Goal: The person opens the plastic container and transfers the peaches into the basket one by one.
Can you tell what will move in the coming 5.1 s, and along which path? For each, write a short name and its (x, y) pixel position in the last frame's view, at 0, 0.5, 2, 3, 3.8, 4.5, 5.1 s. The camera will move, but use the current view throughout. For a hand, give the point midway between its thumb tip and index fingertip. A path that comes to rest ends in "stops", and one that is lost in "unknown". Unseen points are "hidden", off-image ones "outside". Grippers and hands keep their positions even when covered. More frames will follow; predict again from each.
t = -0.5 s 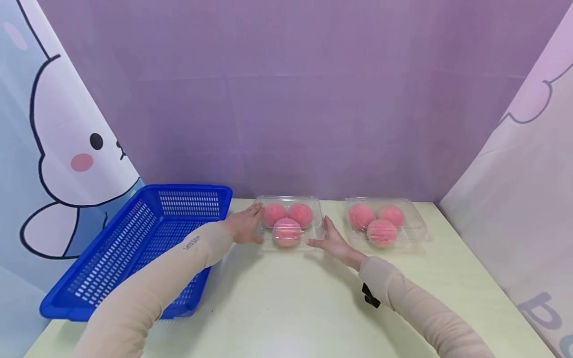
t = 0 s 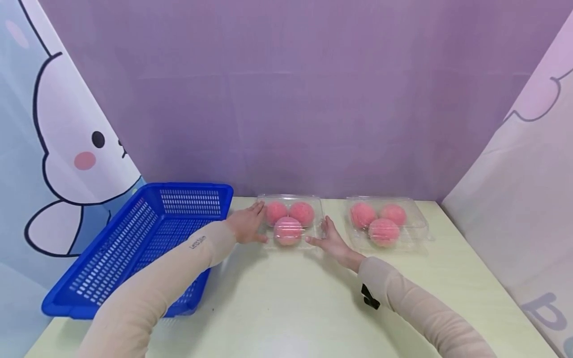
left hand: (266, 223) (267, 224) (262, 222) (288, 223) (303, 226) stops

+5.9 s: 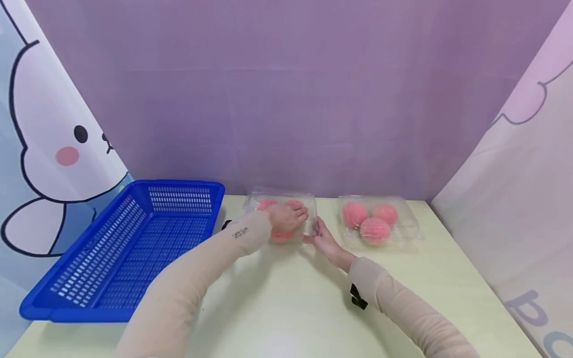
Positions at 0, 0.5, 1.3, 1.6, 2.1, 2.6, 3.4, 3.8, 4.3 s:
left hand: (299, 220) (297, 220) (299, 222) (300, 223) (298, 221) (296, 213) (294, 201) (276, 188) (263, 178)

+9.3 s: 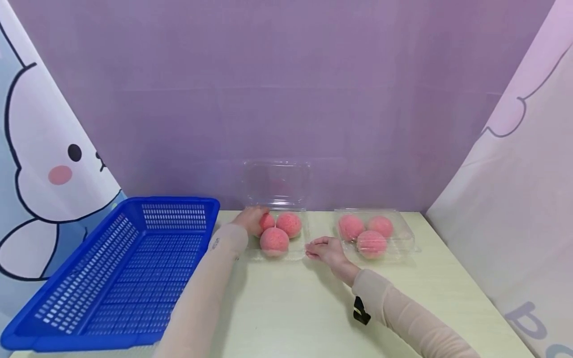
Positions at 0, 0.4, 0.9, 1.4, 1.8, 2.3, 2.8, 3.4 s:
pink peach: (263, 223) (264, 223) (266, 224) (266, 224) (266, 223) (263, 217) (265, 209) (267, 206)
left hand: (265, 221) (265, 222) (267, 224) (269, 225) (269, 224) (266, 218) (267, 210) (270, 208)

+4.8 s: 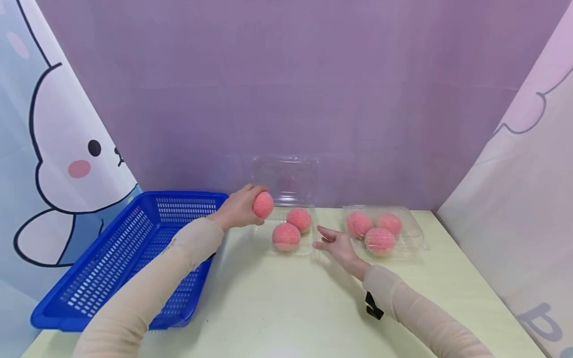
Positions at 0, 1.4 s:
pink peach: (261, 205) (235, 208)
left hand: (264, 206) (239, 210)

